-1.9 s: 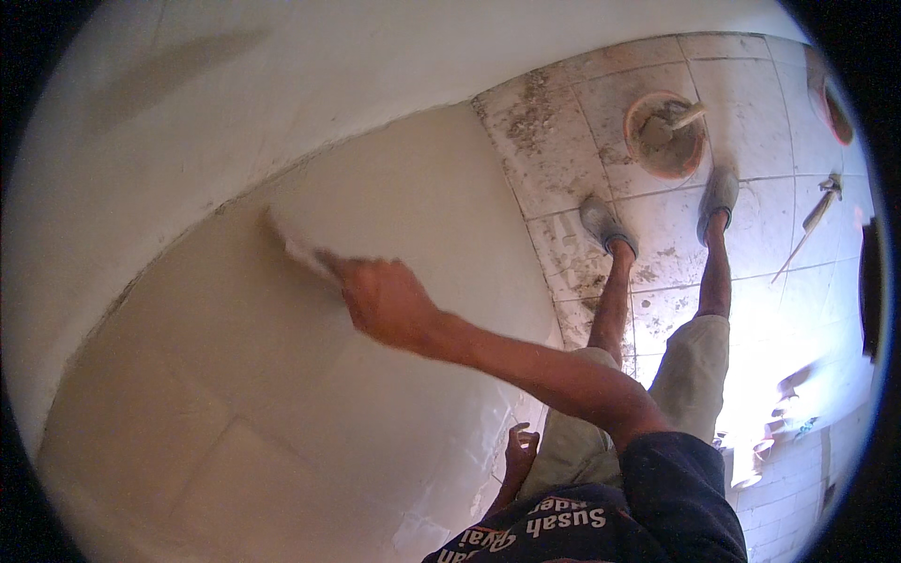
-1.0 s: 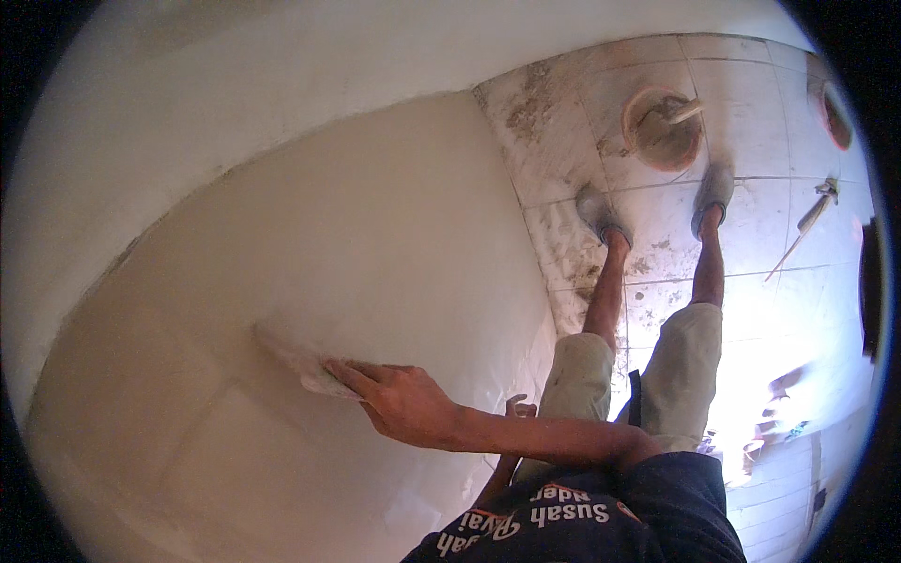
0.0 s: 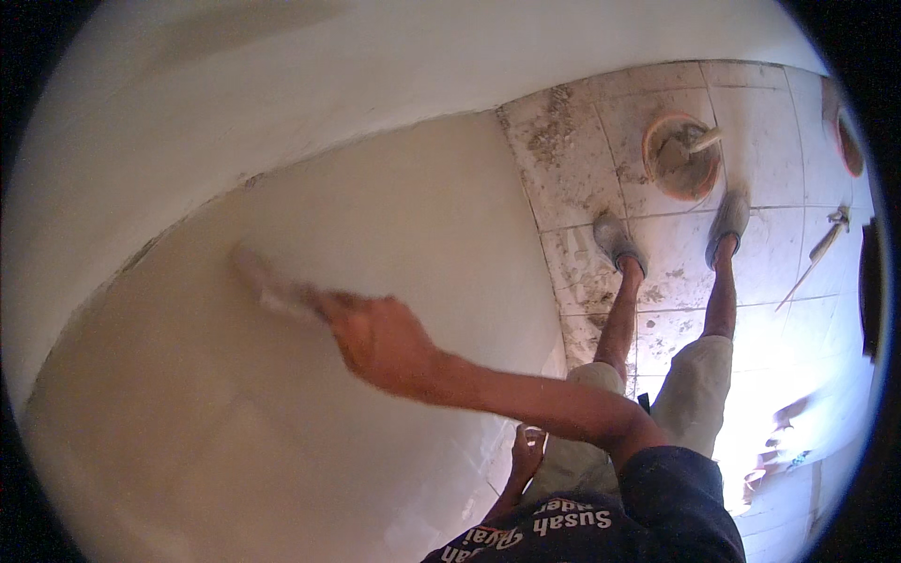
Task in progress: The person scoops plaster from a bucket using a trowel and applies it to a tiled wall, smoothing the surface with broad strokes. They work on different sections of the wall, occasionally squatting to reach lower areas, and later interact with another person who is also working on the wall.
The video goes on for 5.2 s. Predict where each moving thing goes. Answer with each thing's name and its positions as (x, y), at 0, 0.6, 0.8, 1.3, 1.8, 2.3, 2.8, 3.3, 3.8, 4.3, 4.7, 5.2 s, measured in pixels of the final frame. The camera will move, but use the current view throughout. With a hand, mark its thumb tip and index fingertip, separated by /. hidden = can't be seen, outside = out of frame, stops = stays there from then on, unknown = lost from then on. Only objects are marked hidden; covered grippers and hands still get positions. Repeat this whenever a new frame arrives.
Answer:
flat rectangular plastering trowel: (282, 286) (423, 325) (374, 355) (420, 296) (386, 467) (430, 407) (460, 298) (339, 478) (382, 416) (365, 323) (374, 439) (421, 411)
right hand: (348, 328)/(317, 286) (448, 363)/(429, 329) (421, 391)/(383, 366) (439, 338)/(429, 307) (432, 467)/(387, 460) (476, 422)/(449, 396) (476, 328)/(470, 295) (402, 490)/(347, 463) (416, 426)/(375, 427) (406, 373)/(383, 329) (434, 447)/(385, 430) (463, 406)/(425, 399)

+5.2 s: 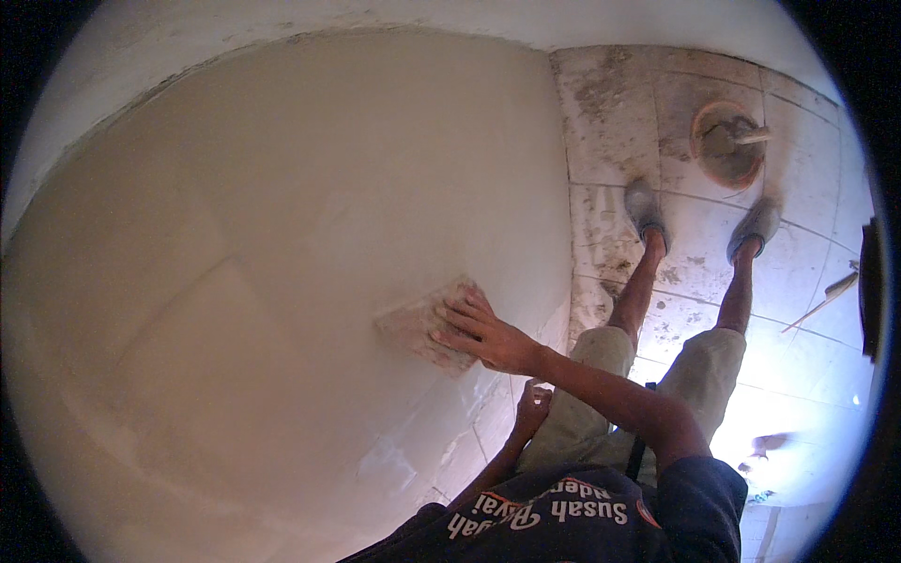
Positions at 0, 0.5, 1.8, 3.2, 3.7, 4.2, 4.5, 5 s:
flat rectangular plastering trowel: (428, 327) (410, 192) (350, 224) (538, 120) (403, 195) (493, 169) (484, 191) (500, 128)
left hand: (549, 391)/(541, 380) (556, 391)/(548, 379) (554, 395)/(545, 383) (603, 339)/(591, 314) (616, 330)/(604, 310) (627, 334)/(621, 320) (621, 330)/(611, 313) (621, 341)/(614, 320)
right hand: (474, 332)/(437, 312) (439, 249)/(423, 198) (409, 285)/(376, 234) (538, 145)/(543, 116) (441, 251)/(419, 200) (504, 214)/(500, 177) (516, 214)/(488, 191) (507, 156)/(506, 116)

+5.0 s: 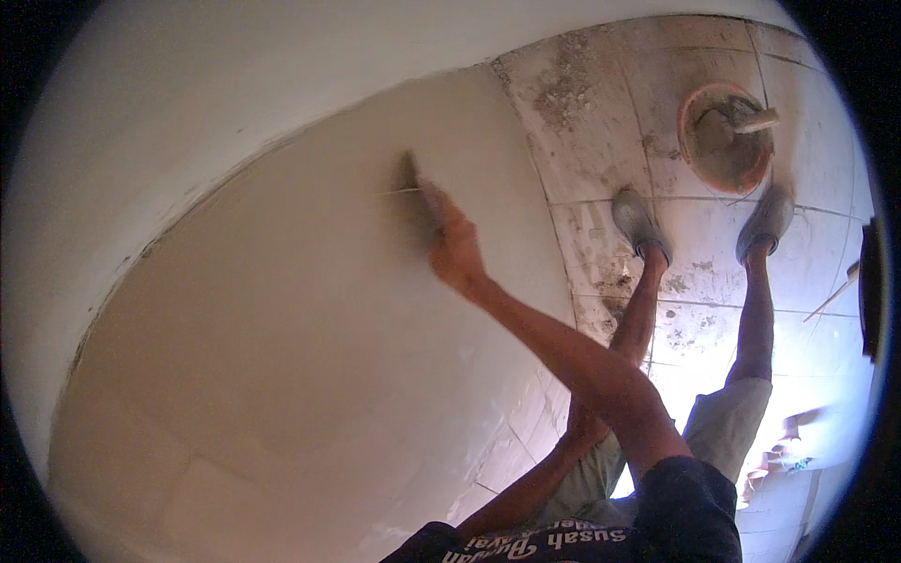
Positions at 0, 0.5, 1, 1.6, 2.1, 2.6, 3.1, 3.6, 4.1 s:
flat rectangular plastering trowel: (424, 201) (354, 290) (492, 222) (357, 375) (414, 358) (472, 262) (425, 436) (449, 402) (363, 392)
left hand: (612, 399)/(603, 376) (621, 380)/(614, 357) (626, 373)/(623, 365) (628, 379)/(621, 356) (632, 382)/(624, 361) (634, 383)/(627, 359) (640, 383)/(630, 363) stops
right hand: (440, 234)/(427, 185) (423, 334)/(372, 300) (513, 254)/(507, 218) (417, 411)/(369, 380) (452, 384)/(407, 373) (475, 293)/(476, 256) (460, 451)/(417, 450) (485, 417)/(449, 416) (427, 432)/(378, 403)

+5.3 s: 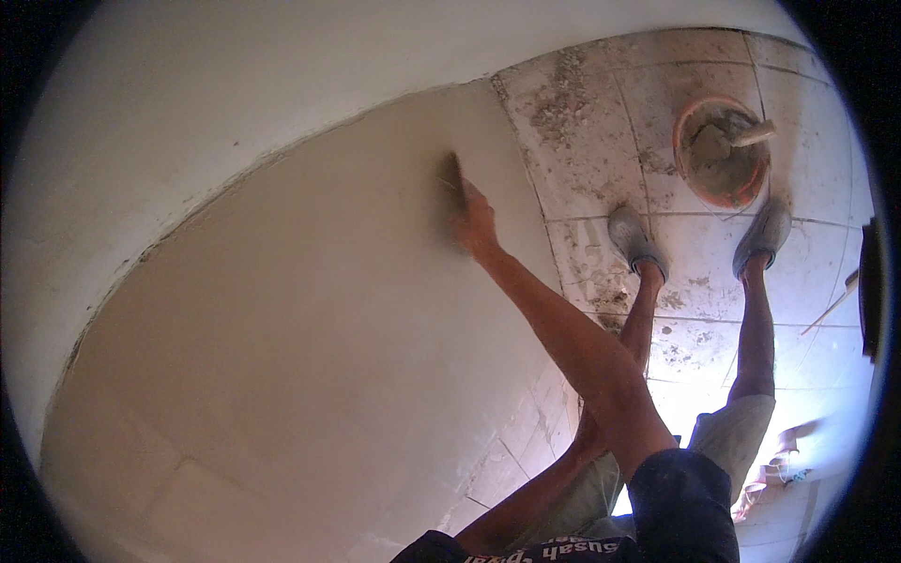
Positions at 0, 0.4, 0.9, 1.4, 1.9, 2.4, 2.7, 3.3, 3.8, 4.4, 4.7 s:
flat rectangular plastering trowel: (456, 189) (331, 255) (429, 216) (465, 195) (363, 168) (422, 235) (455, 208) (296, 529) (838, 340) hidden hidden
left hand: (626, 411)/(626, 387) (622, 407)/(621, 384) (626, 392)/(621, 371) (628, 389)/(623, 373) (630, 395)/(623, 373) (635, 401)/(629, 381) (639, 403)/(633, 384) (636, 395)/(625, 380) (634, 409)/(612, 390) (749, 440)/(733, 442) (770, 451)/(763, 446)
right hand: (449, 209)/(454, 179) (394, 293)/(346, 246) (471, 230)/(432, 210) (502, 220)/(472, 191) (394, 215)/(371, 166) (458, 276)/(436, 233) (473, 249)/(463, 209) (348, 547)/(297, 527) (835, 356)/(842, 303) unknown

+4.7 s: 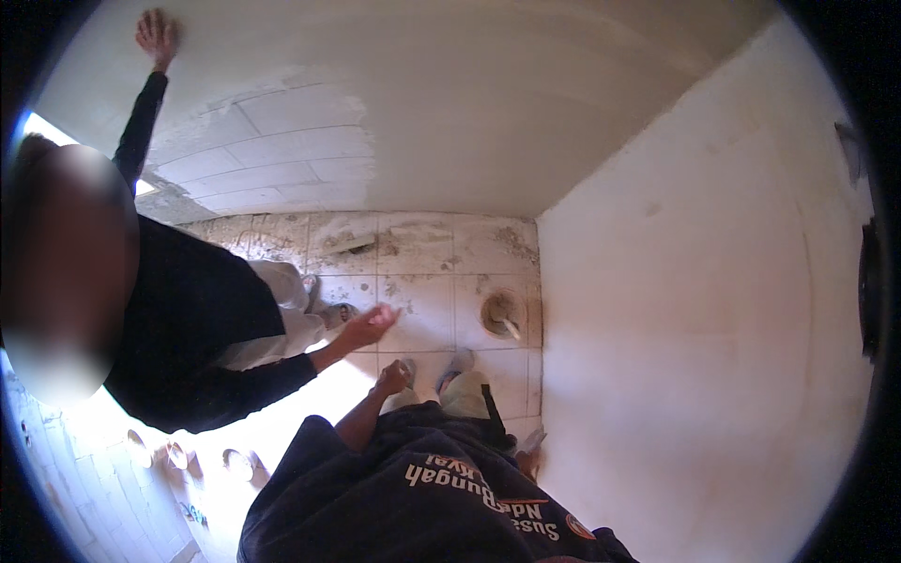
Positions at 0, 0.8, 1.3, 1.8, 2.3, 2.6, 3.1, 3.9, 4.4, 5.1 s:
flat rectangular plastering trowel: (531, 442) (523, 375) (563, 427) (566, 460) (575, 462) (581, 437) (597, 357) (563, 357) (534, 226) (534, 226)
left hand: (408, 372)/(403, 366) (461, 392)/(487, 406) (398, 413)/(392, 410) (557, 384)/(566, 359) (415, 416)/(401, 407) (416, 433)/(405, 426) (418, 452)/(406, 443) (410, 460)/(397, 446) (410, 457)/(402, 443) (427, 461)/(409, 451)
right hand: (524, 442)/(533, 432) (521, 405)/(527, 390) (562, 434)/(567, 417) (555, 465)/(559, 452) (568, 465)/(572, 453) (576, 440)/(582, 427) (613, 394)/(611, 377) (589, 388)/(587, 368) (557, 388)/(552, 385) (549, 436)/(546, 433)

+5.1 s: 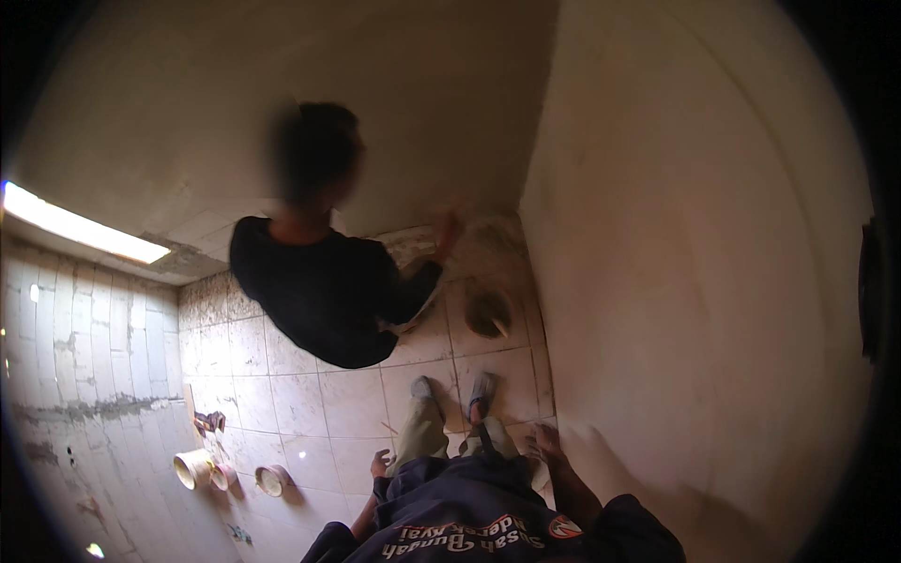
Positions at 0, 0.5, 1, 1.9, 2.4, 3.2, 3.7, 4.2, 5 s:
left hand: (405, 449)/(391, 441) (425, 387)/(418, 382) (428, 353)/(423, 345) (448, 353)/(444, 341) (460, 366)/(456, 351) (458, 377)/(453, 361) (433, 393)/(426, 377) (426, 402)/(419, 388) (363, 392)/(357, 386)
right hand: (539, 424)/(537, 421) (566, 424)/(567, 419) (534, 464)/(537, 461) (541, 459)/(541, 453) (546, 471)/(544, 464) (545, 461)/(541, 452) (544, 464)/(540, 457) (542, 469)/(536, 461) (495, 470)/(495, 465)

